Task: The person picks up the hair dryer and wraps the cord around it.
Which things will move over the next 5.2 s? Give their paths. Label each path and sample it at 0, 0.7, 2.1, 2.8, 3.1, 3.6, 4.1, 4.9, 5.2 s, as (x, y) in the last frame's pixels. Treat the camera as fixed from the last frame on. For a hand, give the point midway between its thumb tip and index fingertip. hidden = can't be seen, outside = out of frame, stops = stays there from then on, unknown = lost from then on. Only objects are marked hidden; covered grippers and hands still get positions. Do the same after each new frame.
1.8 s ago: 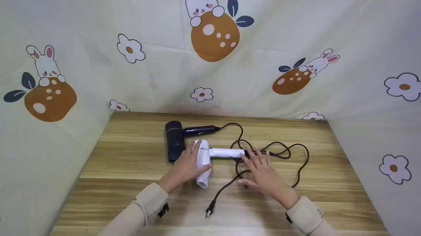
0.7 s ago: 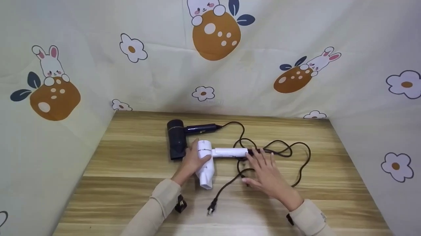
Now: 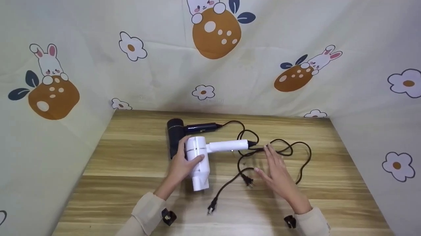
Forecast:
white hair dryer with black cord: (207, 149) (208, 152) (212, 159) (211, 164) (205, 155) (202, 153) (204, 157) (211, 162) (212, 165)
left hand: (193, 147) (194, 155) (198, 156) (198, 164) (192, 159) (188, 155) (190, 157) (197, 158) (198, 161)
right hand: (257, 159) (255, 151) (260, 165) (261, 167) (249, 171) (245, 180) (249, 181) (257, 168) (259, 164)

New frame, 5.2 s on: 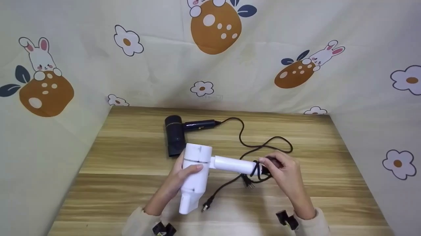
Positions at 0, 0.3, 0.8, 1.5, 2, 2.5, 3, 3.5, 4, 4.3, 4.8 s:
white hair dryer with black cord: (210, 163) (210, 166) (211, 167) (206, 156) (205, 156) (208, 162) (211, 169) (211, 170) (208, 163) (205, 157) (204, 154)
right hand: (259, 163) (258, 163) (254, 163) (240, 171) (243, 177) (255, 170) stops

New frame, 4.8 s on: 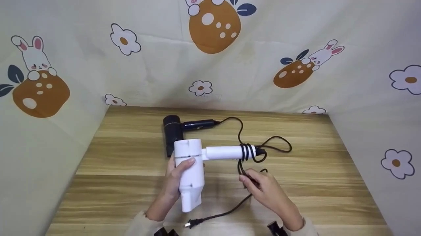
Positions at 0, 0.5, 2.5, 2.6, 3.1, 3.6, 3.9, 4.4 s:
white hair dryer with black cord: (203, 155) (206, 158) (205, 159) (202, 156) (200, 154) (206, 159) (208, 163) (212, 169)
left hand: (188, 157) (192, 156) (189, 160) (188, 158) (186, 155) (191, 157) (194, 159) (197, 164)
right hand: (240, 184) (242, 172) unknown

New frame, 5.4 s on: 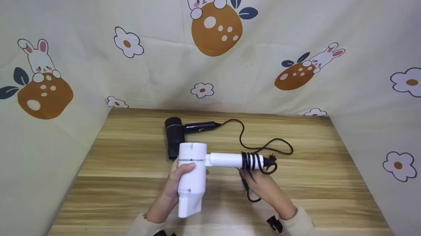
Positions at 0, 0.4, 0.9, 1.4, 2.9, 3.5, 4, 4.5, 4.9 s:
white hair dryer with black cord: (207, 161) (204, 157) (205, 158) (210, 161) (207, 158) (202, 155) (209, 164) (213, 165) (216, 174)
left hand: (192, 162) (189, 158) (190, 157) (196, 159) (192, 161) (187, 157) (195, 161) (199, 162) (202, 168)
right hand: (239, 170) (233, 180) (239, 177) (247, 166) unknown

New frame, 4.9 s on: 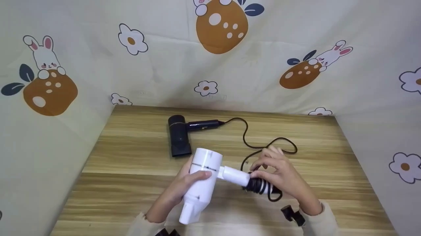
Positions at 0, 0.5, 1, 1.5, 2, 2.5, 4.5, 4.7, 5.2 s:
white hair dryer with black cord: (219, 173) (221, 177) (215, 165) (214, 163) (215, 162) (216, 162) (216, 166) (215, 163) (214, 161)
right hand: (248, 175) (251, 171) (245, 180) (234, 185) (237, 184) (241, 186) (237, 181) (233, 184) (234, 185)

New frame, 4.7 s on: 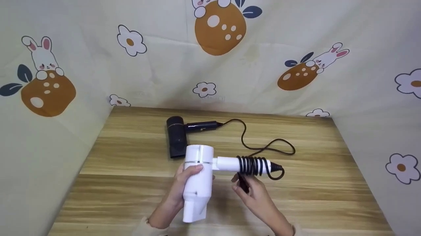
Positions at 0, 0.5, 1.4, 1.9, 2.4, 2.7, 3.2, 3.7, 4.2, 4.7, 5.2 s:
white hair dryer with black cord: (213, 164) (213, 162) (223, 178) (227, 186) (251, 155) (295, 139) (312, 138) (309, 138) (305, 137) stops
left hand: (198, 166) (199, 161) (212, 170) (218, 177) (203, 157) (190, 168) (186, 174) (190, 177) (190, 175) (189, 169) (176, 138)
right hand: (231, 184) (233, 186) (244, 180) (237, 192) (259, 165) (291, 150) (309, 150) (307, 150) (306, 151) (300, 147) (276, 154)

